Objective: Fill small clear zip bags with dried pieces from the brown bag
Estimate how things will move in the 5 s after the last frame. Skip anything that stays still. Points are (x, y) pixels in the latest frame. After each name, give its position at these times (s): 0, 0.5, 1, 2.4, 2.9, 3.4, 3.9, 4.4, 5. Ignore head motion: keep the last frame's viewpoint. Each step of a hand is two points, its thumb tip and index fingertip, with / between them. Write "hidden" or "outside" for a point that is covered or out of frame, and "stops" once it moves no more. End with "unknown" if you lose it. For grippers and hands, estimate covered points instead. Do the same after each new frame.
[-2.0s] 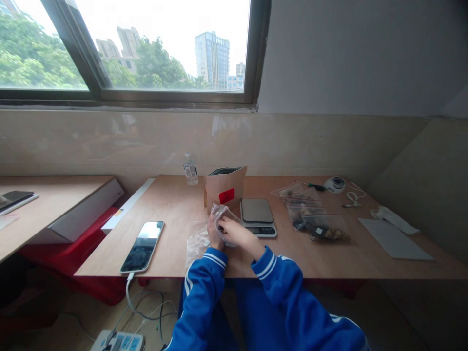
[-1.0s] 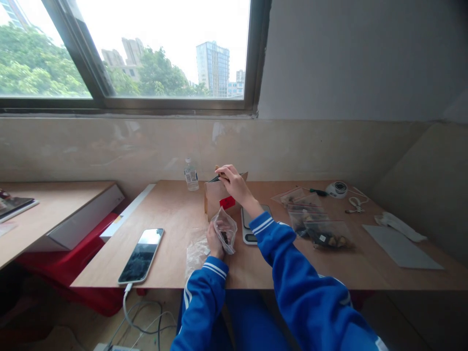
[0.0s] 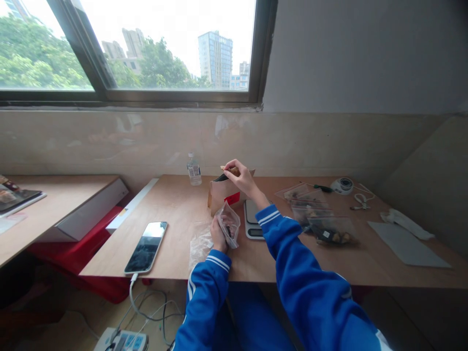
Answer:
small clear zip bag: (229, 225) (229, 225) (228, 225) (226, 225) (229, 225) (246, 223) (237, 224) (234, 222) (233, 223)
bunch of dark dried pieces: hidden hidden hidden hidden (230, 234) (240, 225) (236, 226) (249, 199) (225, 172)
left hand: (218, 215)/(226, 218) (218, 215)/(226, 217) (218, 215)/(226, 217) (216, 215)/(224, 213) (221, 215)/(226, 214) (228, 217)/(234, 215) (225, 216)/(229, 221) (220, 215)/(224, 220) (221, 215)/(224, 221)
right hand: (224, 170)/(226, 170) (222, 173)/(226, 178) (220, 174)/(225, 179) (234, 223)/(225, 225) (228, 243)/(223, 232) (238, 224)/(233, 216) (231, 231)/(230, 229) (251, 199)/(248, 195) (228, 171)/(222, 171)

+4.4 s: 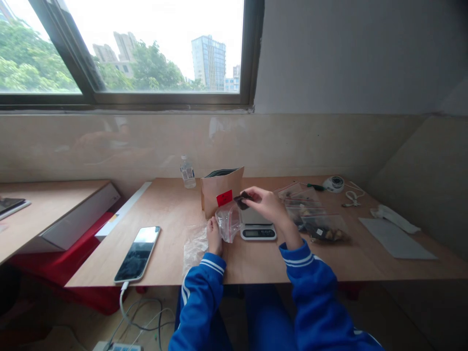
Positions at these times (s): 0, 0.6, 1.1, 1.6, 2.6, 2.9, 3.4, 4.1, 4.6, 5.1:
small clear zip bag: (229, 223) (228, 224) (228, 224) (250, 236) (232, 244) (225, 240) (201, 248) stops
small clear zip bag: (327, 230) (327, 230) (327, 230) (327, 230) (327, 230) (327, 230) (329, 230) (315, 225) (233, 245) (228, 238)
bunch of dark dried pieces: (242, 200) (218, 173) hidden hidden hidden hidden hidden hidden hidden hidden
left hand: (214, 217)/(219, 222) (215, 217)/(219, 223) (216, 216)/(219, 222) (231, 218)/(234, 226) (230, 234)/(230, 238) (217, 231)/(218, 233) (204, 236)/(197, 221) (230, 240)/(231, 232) (227, 229)/(228, 239) (243, 236)/(241, 244)
right hand: (244, 200)/(241, 196) (220, 172)/(215, 173) (234, 182)/(230, 180) (256, 223)/(258, 222) (244, 228)/(240, 230) (261, 230)/(257, 230) (307, 237)/(317, 228) (313, 233)/(316, 235) (246, 248)/(244, 256) (243, 244)/(240, 244)

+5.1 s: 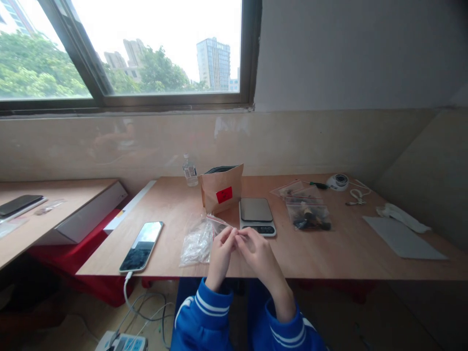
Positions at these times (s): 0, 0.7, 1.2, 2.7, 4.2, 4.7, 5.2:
small clear zip bag: (222, 230) (231, 229) (233, 234) (229, 233) (218, 212) (220, 217) (220, 217)
left hand: (239, 230)/(237, 238) (256, 244)/(259, 245) (249, 237)/(252, 250) (245, 241)/(245, 254) unknown
right hand: (239, 237)/(236, 238) (249, 232)/(248, 234) (251, 238)/(248, 240) (245, 242)/(245, 242) (223, 210)/(219, 214) (216, 219)/(210, 216) (217, 218)/(212, 215)

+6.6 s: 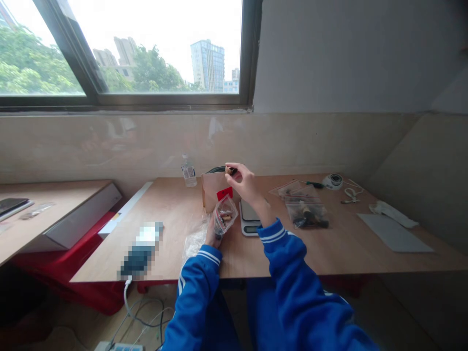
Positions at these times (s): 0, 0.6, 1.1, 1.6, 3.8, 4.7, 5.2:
bunch of tan dried pieces: (226, 214) (226, 218) (226, 218) hidden (228, 218) (222, 163) hidden
right hand: (228, 177)/(225, 168) (224, 169)/(219, 162) (231, 187)/(225, 192) (228, 218)/(223, 218) (227, 221)/(222, 215) (223, 165)/(218, 159) (223, 173)/(213, 164)

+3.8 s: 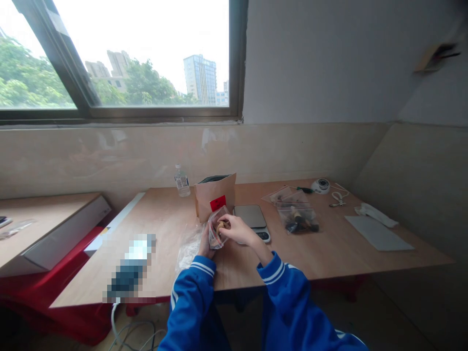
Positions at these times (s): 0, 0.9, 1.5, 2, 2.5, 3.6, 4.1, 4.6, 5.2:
bunch of tan dried pieces: (222, 226) (214, 171) hidden hidden hidden hidden hidden hidden hidden
bunch of dark dried strips: hidden hidden hidden hidden (219, 238) (224, 231) (222, 223) (215, 166) (214, 178)
right hand: (220, 228)/(216, 223) (216, 174)/(210, 168) (215, 181)/(205, 173) (220, 190)/(212, 189) (215, 243)/(209, 235) (226, 238)/(219, 234) (219, 229)/(220, 223) (212, 172)/(212, 164) (214, 178)/(210, 172)

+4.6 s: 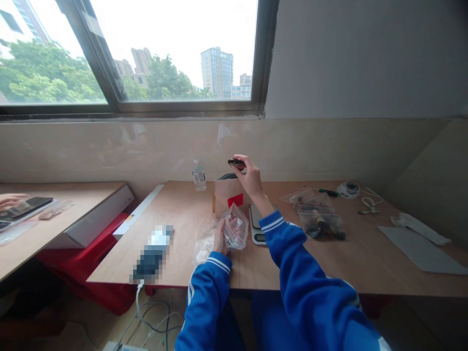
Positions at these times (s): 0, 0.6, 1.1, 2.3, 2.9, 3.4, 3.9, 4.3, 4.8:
small clear zip bag: (235, 228) (235, 229) (235, 229) (237, 230) (240, 233) (240, 233) (241, 232) (245, 235) (266, 234)
bunch of dark dried strips: (236, 164) (234, 176) (230, 177) hidden hidden hidden hidden hidden hidden
left hand: (225, 218)/(231, 216) (226, 218)/(232, 215) (226, 218)/(231, 215) (227, 218)/(235, 216) (231, 219)/(238, 219) (230, 217)/(235, 216) (230, 218)/(234, 217) (233, 219)/(237, 216) (259, 235)/(261, 233)
right hand: (232, 169)/(233, 161) (234, 175)/(230, 169) (235, 179)/(227, 176) (240, 237)/(238, 246) (237, 252)/(239, 256) (249, 180)/(252, 180) (246, 179)/(245, 177) (243, 220)/(245, 218) (284, 219)/(277, 215)

